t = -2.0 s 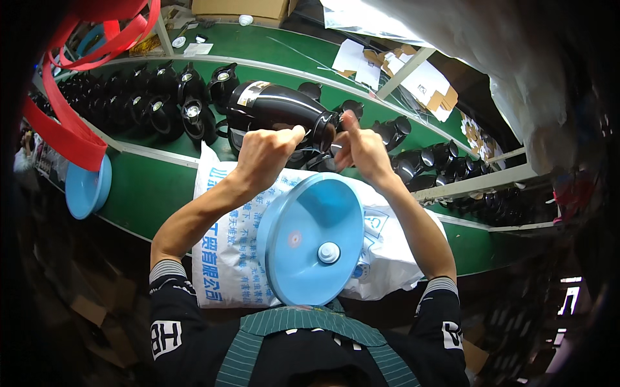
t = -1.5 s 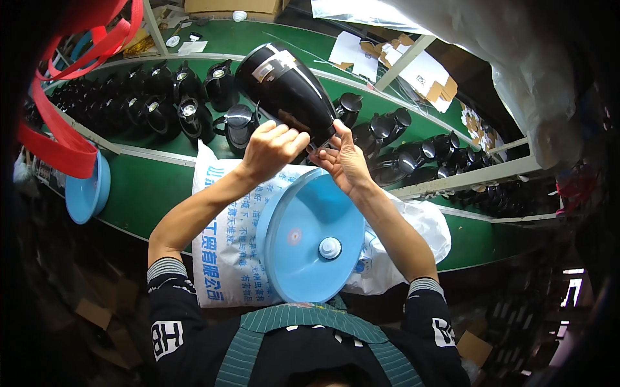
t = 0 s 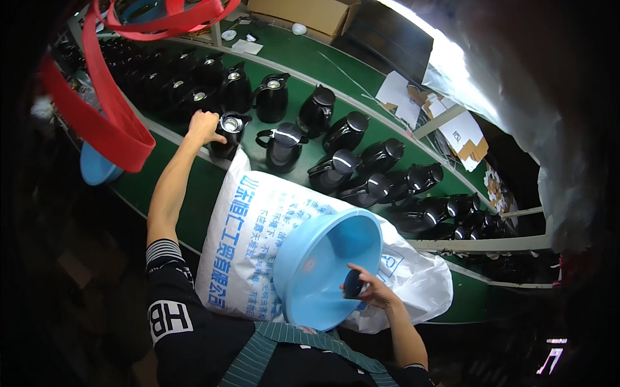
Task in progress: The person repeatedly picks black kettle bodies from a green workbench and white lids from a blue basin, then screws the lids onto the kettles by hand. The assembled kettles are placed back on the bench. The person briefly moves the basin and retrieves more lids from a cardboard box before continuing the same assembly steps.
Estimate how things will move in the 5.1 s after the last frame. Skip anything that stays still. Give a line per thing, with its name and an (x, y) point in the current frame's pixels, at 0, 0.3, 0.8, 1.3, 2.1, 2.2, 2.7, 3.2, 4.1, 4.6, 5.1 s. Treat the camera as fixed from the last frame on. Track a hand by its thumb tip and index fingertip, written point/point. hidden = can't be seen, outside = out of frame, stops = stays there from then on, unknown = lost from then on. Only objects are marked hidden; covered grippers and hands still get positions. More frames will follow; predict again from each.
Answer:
blue plastic basin: (327, 268) (327, 268) (327, 268) (327, 268) (327, 268) (327, 268) (331, 268) (340, 248) (260, 376) outside outside
black kettle: (228, 135) (223, 123) (247, 167) (259, 169) (266, 123) (265, 120) (243, 121) (260, 120) hidden hidden hidden
black and white lid: (353, 284) (356, 235) (302, 185) (313, 192) (305, 181) (296, 173) (242, 105) (258, 110) hidden hidden hidden
left hand: (223, 143)/(212, 123) (226, 144)/(212, 133) (261, 200)/(258, 185) (270, 205)/(277, 189) (270, 178)/(269, 179) (263, 168)/(262, 167) (248, 127)/(240, 131) (250, 154)/(235, 140) unknown
right hand: (360, 274)/(348, 268) (374, 234)/(371, 221) (298, 204)/(313, 193) (309, 191)/(325, 194) (323, 153)/(290, 172) (317, 149)/(285, 170) (351, 305)/(351, 328) (342, 294)/(339, 306) (321, 381)/(317, 377) outside outside

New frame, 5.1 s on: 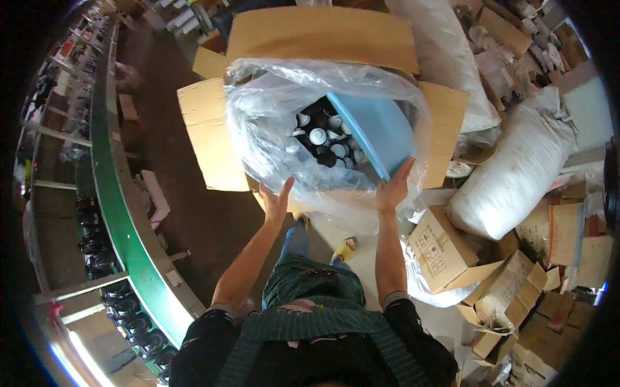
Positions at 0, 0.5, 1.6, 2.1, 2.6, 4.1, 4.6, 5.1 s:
blue plastic basin: (376, 134) (383, 139) (346, 138) (338, 131) (355, 159) (346, 212) (341, 231) (341, 247)
black and white lid: hidden hidden hidden hidden hidden hidden (398, 208) (406, 223)
clear plastic liner bag: (325, 135) (324, 155) (345, 110) (328, 125) (303, 106) hidden hidden hidden
left hand: (293, 182)/(262, 178) (271, 164)/(272, 160) (275, 92)/(276, 97) (233, 123)/(240, 123) (260, 132)/(268, 131) (389, 158)/(432, 149) (388, 208)/(406, 225) (396, 228)/(423, 242)
right hand: (384, 182)/(414, 158) (368, 160)/(398, 145) (348, 166)/(346, 168) (356, 175)/(356, 177) (387, 203)/(387, 208) (280, 223)/(279, 222) (278, 213)/(276, 207) (278, 209)/(279, 211)

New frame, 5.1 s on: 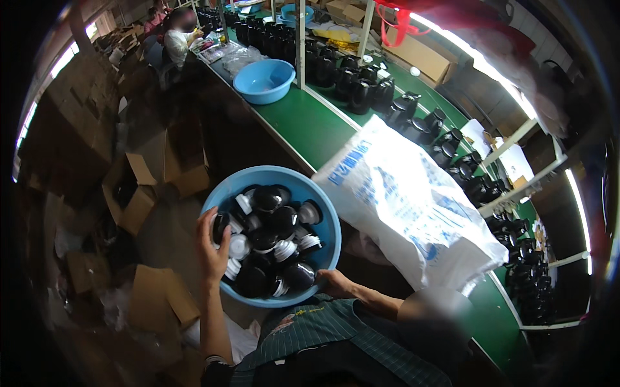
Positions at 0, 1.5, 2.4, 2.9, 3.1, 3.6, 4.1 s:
blue plastic basin: (271, 236) (313, 178) stops
black and white lid: (220, 228) (345, 190) (372, 146) (375, 149) (376, 159) (364, 132) (366, 133)
black and white lid: hidden hidden hidden hidden hidden (326, 185) (364, 179)
left hand: (228, 228)/(216, 210) (338, 203)/(351, 180) (355, 149)/(355, 142) (360, 152)/(360, 146) (363, 151)/(361, 152) (352, 143)/(347, 138) (404, 147)/(400, 140)
right hand: (315, 285)/(315, 282) (339, 195)/(344, 191) (371, 156)/(371, 133) (367, 152)/(378, 132) (374, 148)/(375, 159) (336, 195)/(337, 178) (359, 173)/(363, 172)

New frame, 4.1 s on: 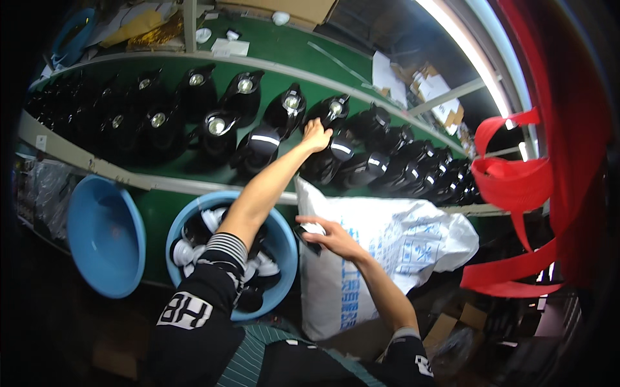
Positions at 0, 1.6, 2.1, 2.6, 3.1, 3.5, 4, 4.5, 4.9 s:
black kettle: (327, 115) (241, 222) (262, 182) (361, 108) (336, 128) stops
black kettle: (285, 110) (285, 110) (285, 110) (285, 110) (285, 110) (302, 106) (230, 163) (154, 199) (184, 178)
black and white lid: (310, 235) (291, 224) (314, 217) (381, 100) (353, 117) stops
black and white lid: hidden hidden hidden hidden (264, 258) (295, 267) (290, 183) (203, 229) (246, 205)
left hand: (330, 132)/(318, 120) (258, 241)/(250, 235) (285, 230)/(281, 234) (360, 124)/(349, 119) (325, 132)/(306, 117) (321, 110)/(303, 107) (251, 197)/(243, 192) (188, 221)/(188, 227) (206, 212)/(206, 216)
right hand: (303, 238)/(300, 218) (284, 238)/(298, 219) (300, 234)/(312, 200) (277, 251)/(279, 232) (259, 262)/(255, 254) (281, 263)/(293, 247) (305, 145)/(307, 129) (223, 222)/(213, 174) (252, 186)/(245, 194)

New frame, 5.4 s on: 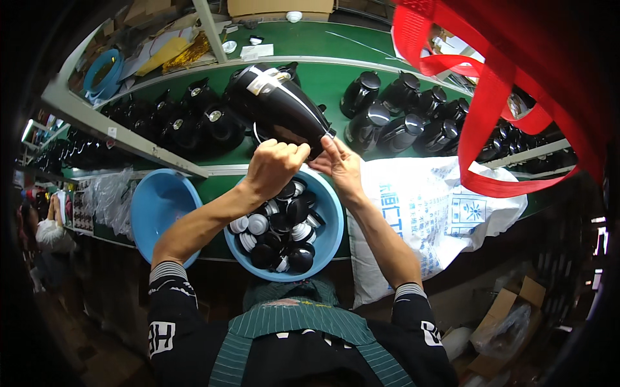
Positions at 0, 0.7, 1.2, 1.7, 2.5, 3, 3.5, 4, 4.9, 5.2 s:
black kettle: (278, 108) (311, 83) (320, 85) stops
black kettle: (263, 117) (263, 117) (266, 122) (237, 134) (203, 148) (196, 178) (194, 138) (166, 201) (230, 127) (253, 126)
black and white lid: (325, 145) (315, 66) (325, 69) stops
black and white lid: hidden hidden (302, 220) (286, 136) (274, 151) (258, 171) (277, 145) (254, 197) (295, 171) (286, 128)
left hand: (296, 152)/(295, 154) (319, 77)/(319, 85) (264, 135)/(250, 124) (251, 157)/(240, 151) (241, 170)/(240, 172) (218, 177)/(226, 165) (241, 163)/(244, 157) (215, 197)/(215, 176) (259, 171)/(255, 174) (270, 145)/(266, 137)
right hand: (322, 141)/(321, 134) (290, 239)/(298, 199) (294, 246)/(297, 220) (270, 151)/(285, 131) (270, 177)/(269, 138) (273, 173)/(243, 177) (262, 168)/(269, 137) (266, 206)/(244, 216) (307, 150)/(279, 175) (293, 190)/(295, 189)

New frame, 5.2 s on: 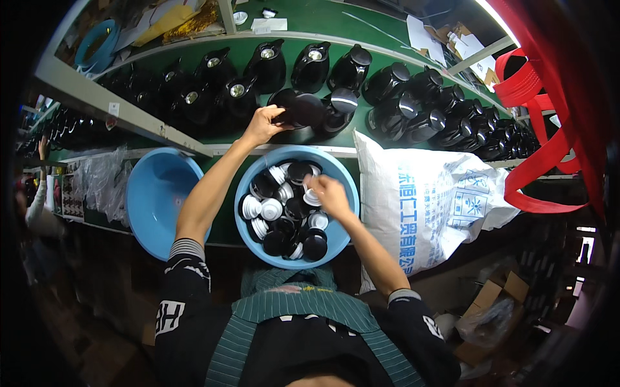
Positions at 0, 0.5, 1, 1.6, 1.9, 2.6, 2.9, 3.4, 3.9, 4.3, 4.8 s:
black kettle: (294, 109) (291, 94) stops
black kettle: (310, 68) (310, 68) (347, 44) (274, 127) (261, 169) (262, 113) (245, 165) (280, 97) (338, 52) (319, 70) (318, 71)
black kettle: (266, 66) (266, 66) (266, 66) (266, 66) (266, 66) (266, 66) (266, 66) (266, 66) (266, 66) (266, 66) (276, 55)
black and white lid: (306, 109) hidden hidden (292, 82) stops
black and white lid: hidden (323, 190) (407, 111) (330, 132) (309, 161) (323, 135) (302, 162) (337, 129) (366, 57) (324, 50) (322, 57)
left hand: (292, 127)/(288, 118) (313, 78)/(297, 60) (350, 70)/(338, 55) (300, 155)/(297, 134) (284, 173)/(283, 150) (292, 152)/(292, 153) (270, 177)/(270, 154) (305, 149)/(302, 152) (346, 75)/(335, 71) (327, 61)/(315, 61) (280, 58)/(267, 56)
right hand: (314, 176)/(312, 174) (319, 209)/(319, 198) (395, 107)/(410, 96) (332, 157)/(332, 105) (335, 168)/(308, 163) (317, 141)/(329, 117) (320, 178)/(296, 174) (329, 140)/(332, 123) (318, 189)/(328, 171) (321, 211)/(321, 183) (317, 193)/(319, 191)

